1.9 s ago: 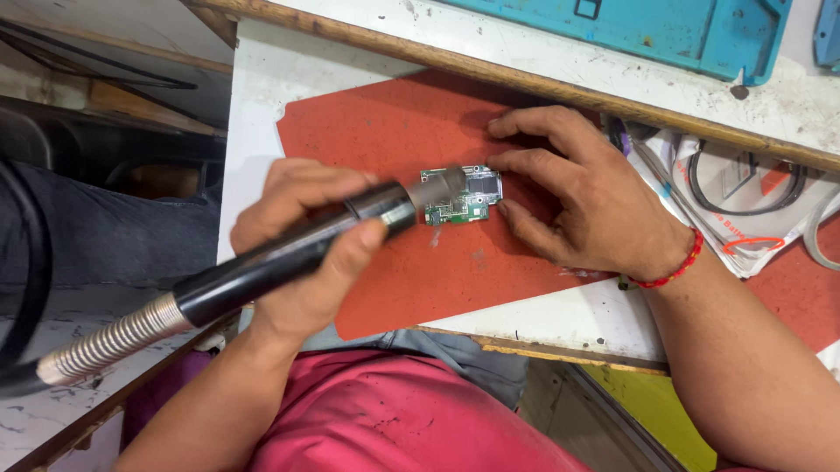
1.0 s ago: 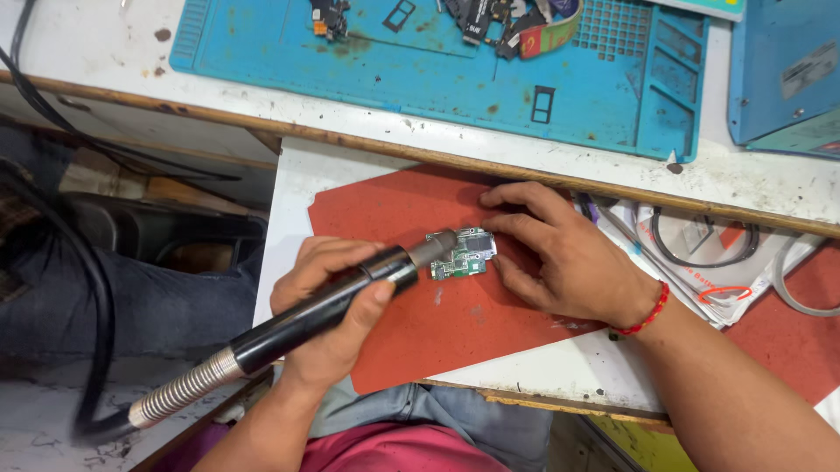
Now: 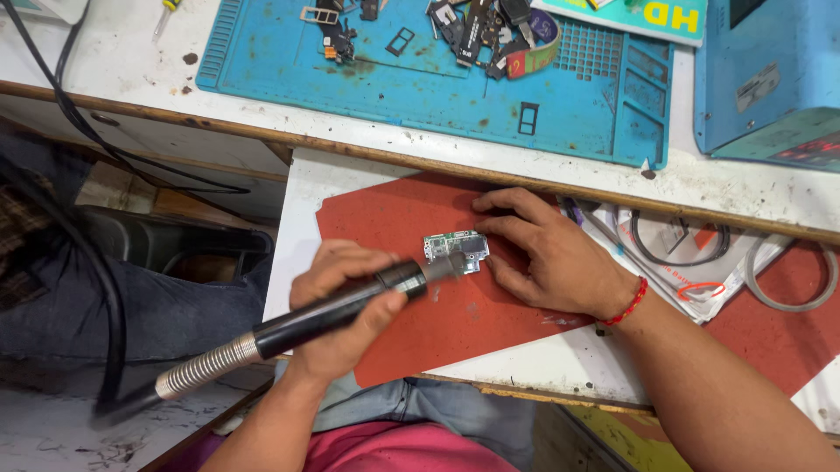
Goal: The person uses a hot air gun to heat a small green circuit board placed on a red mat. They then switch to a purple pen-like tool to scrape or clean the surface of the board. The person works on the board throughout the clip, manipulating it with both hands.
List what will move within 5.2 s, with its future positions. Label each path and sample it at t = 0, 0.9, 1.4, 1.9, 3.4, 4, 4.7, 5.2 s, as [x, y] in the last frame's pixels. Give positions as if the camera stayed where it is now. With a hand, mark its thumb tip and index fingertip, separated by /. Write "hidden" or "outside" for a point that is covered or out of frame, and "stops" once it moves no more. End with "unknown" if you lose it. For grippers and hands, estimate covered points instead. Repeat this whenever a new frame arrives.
black hot air gun: [328, 315] [324, 331] [316, 324] [315, 321] [328, 318] [332, 329] [336, 334] [302, 326]
left hand: [402, 295]/[387, 264] [395, 306]/[378, 284] [388, 293]/[368, 262] [389, 297]/[371, 265] [400, 299]/[376, 260] [403, 307]/[380, 271] [408, 309]/[387, 274] [367, 296]/[362, 277]

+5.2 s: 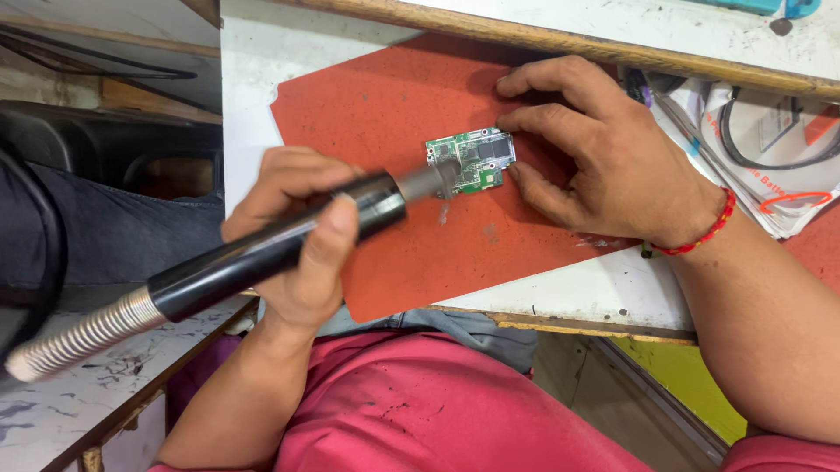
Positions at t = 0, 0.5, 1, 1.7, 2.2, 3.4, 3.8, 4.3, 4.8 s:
black hot air gun: [260, 256] [274, 213] [290, 219] [311, 231] [314, 240] [297, 233] [301, 237] [294, 233] [282, 225]
small green circuit board: [471, 160] [503, 137] [493, 146] [492, 134] [488, 130] [490, 137] [486, 131] [486, 137] [489, 141]
left hand: [351, 214]/[345, 185] [386, 173]/[373, 140] [396, 184]/[381, 145] [409, 198]/[386, 156] [413, 208]/[387, 162] [401, 198]/[377, 157] [401, 198]/[381, 158] [398, 202]/[376, 162] [395, 196]/[376, 159]
right hand: [522, 170]/[508, 123] [554, 150]/[538, 89] [550, 160]/[529, 106] [544, 157]/[527, 94] [541, 154]/[524, 91] [540, 158]/[523, 100] stops

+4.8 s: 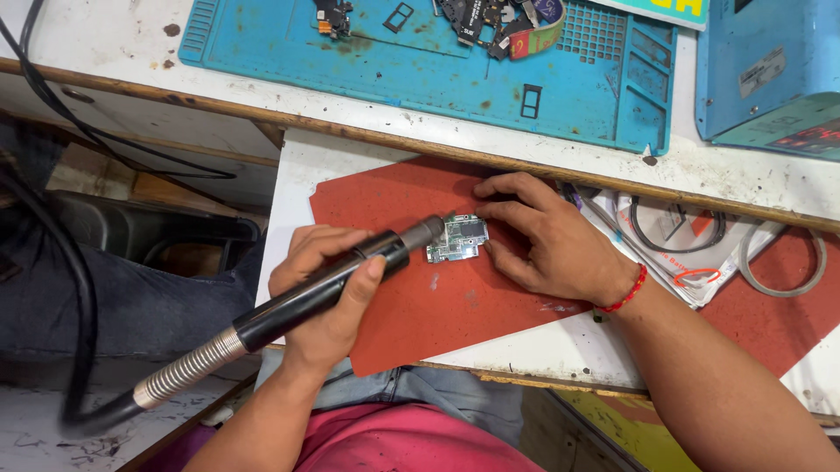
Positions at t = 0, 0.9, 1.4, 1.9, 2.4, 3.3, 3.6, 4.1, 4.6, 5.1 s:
black hot air gun: [308, 298] [315, 296] [318, 304] [320, 307] [335, 313] [317, 307] [335, 312] [341, 316] [336, 309] [322, 298]
left hand: [392, 275]/[377, 250] [397, 275]/[380, 252] [397, 280]/[382, 254] [398, 283]/[382, 256] [408, 289]/[388, 259] [402, 274]/[384, 244] [413, 284]/[394, 253] [414, 286]/[392, 255] [411, 284]/[393, 255] [406, 278]/[384, 248]

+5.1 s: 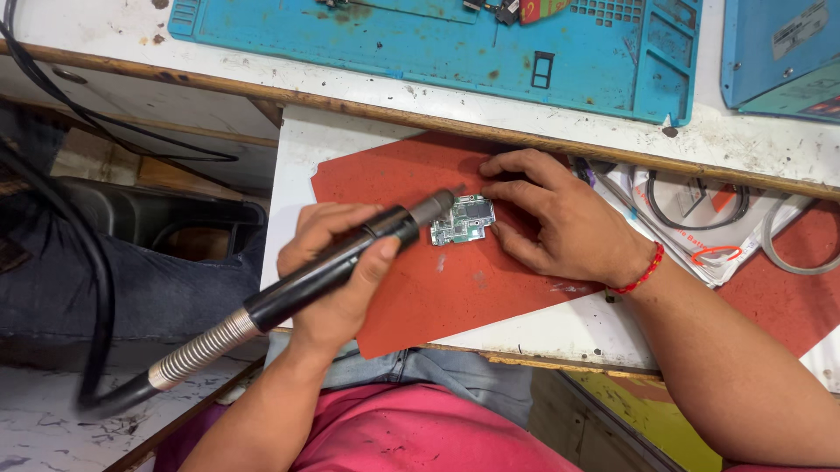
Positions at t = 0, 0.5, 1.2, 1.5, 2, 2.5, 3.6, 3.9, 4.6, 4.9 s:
black hot air gun: [319, 275] [319, 282] [317, 285] [335, 297] [322, 290] [317, 285] [342, 312] outside outside outside
left hand: [407, 255]/[383, 224] [404, 258]/[382, 228] [393, 262]/[377, 237] [401, 264]/[382, 234] [397, 263]/[378, 232] [402, 263]/[380, 229] [319, 293]/[341, 264] outside outside/[135, 26] [438, 240]/[415, 172]
right hand: [499, 231]/[482, 191] [498, 233]/[480, 193] [498, 234]/[483, 195] [499, 234]/[482, 194] [497, 233]/[481, 193] [498, 232]/[482, 192] [486, 267]/[481, 206] [504, 249]/[565, 164] [558, 188]/[580, 166] [602, 224]/[637, 203]

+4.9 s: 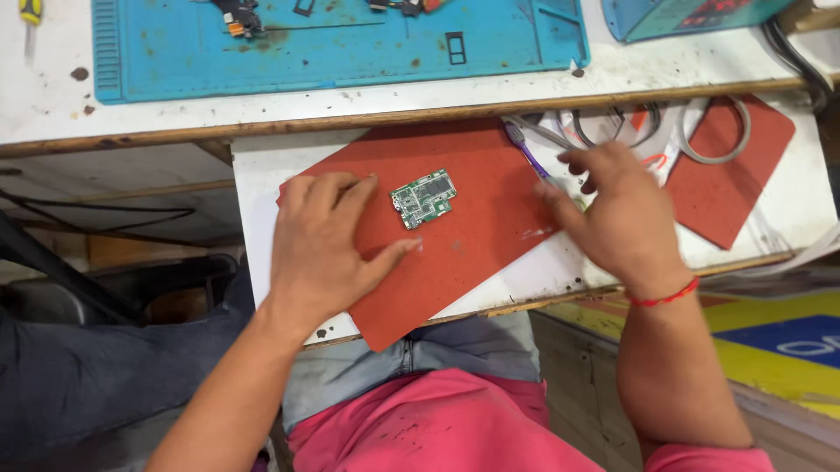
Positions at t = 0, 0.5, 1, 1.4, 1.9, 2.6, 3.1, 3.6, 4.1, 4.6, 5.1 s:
small green circuit board: [424, 198] [426, 206] [422, 212] [422, 211] [419, 209] [423, 206] [424, 212] [422, 205] [429, 209] [442, 200] [424, 192]
purple cleaning brush: [533, 160] [456, 222] [435, 241] [446, 234] [425, 243] [438, 235] [447, 235] [457, 217] [467, 197] [463, 224] [451, 225]
left hand: [406, 240]/[370, 185] [420, 243]/[396, 200] [410, 238]/[387, 206] [408, 243]/[389, 210] [407, 243]/[385, 205] [418, 237]/[393, 198] [420, 234]/[392, 202] [420, 236]/[392, 205] [423, 236]/[397, 200] [431, 232]/[410, 196] [414, 222]/[392, 178]
right hand: [545, 190]/[569, 165] [501, 271]/[472, 222] [484, 276]/[457, 231] [470, 275]/[449, 238] [474, 276]/[449, 235] [480, 259]/[457, 223] [482, 260]/[459, 225] [491, 259]/[472, 226] [514, 244]/[478, 212] [518, 249]/[483, 217] [497, 263]/[470, 220]

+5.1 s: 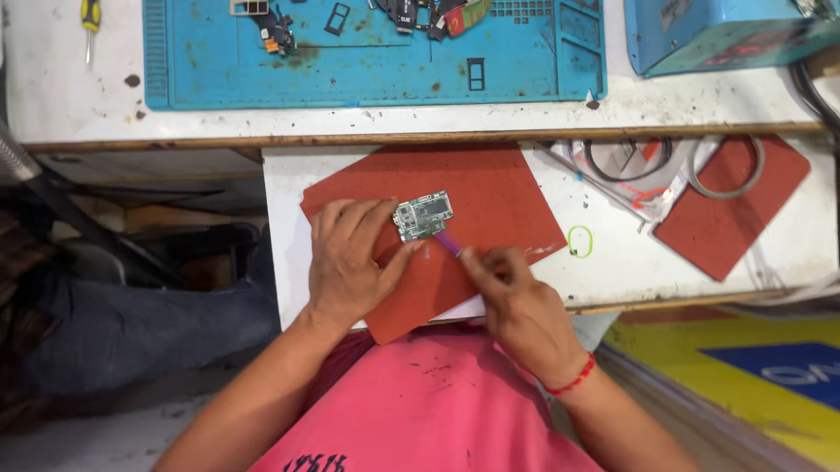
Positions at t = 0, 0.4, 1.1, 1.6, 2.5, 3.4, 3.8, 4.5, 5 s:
small green circuit board: [423, 216] [405, 228] [412, 214] [412, 214] [408, 200] [412, 207] [416, 220] [420, 220] [386, 202]
purple cleaning brush: [450, 244] [454, 221] [432, 240] [452, 237] [436, 228] [435, 242] [445, 252] [443, 241] hidden
left hand: [413, 243]/[392, 199] [397, 260]/[383, 215] [405, 245]/[391, 204] [412, 239]/[393, 204] [406, 238]/[384, 194] [406, 245]/[385, 206] [409, 247]/[393, 203] [412, 247]/[402, 203] [367, 202]/[366, 184]
right hand: [493, 283]/[469, 241] [485, 285]/[451, 245] [485, 276]/[455, 240] [491, 278]/[469, 230] [475, 282]/[445, 231] [489, 293]/[458, 237] [482, 295]/[459, 247] [480, 289]/[456, 244] [451, 276]/[442, 252]

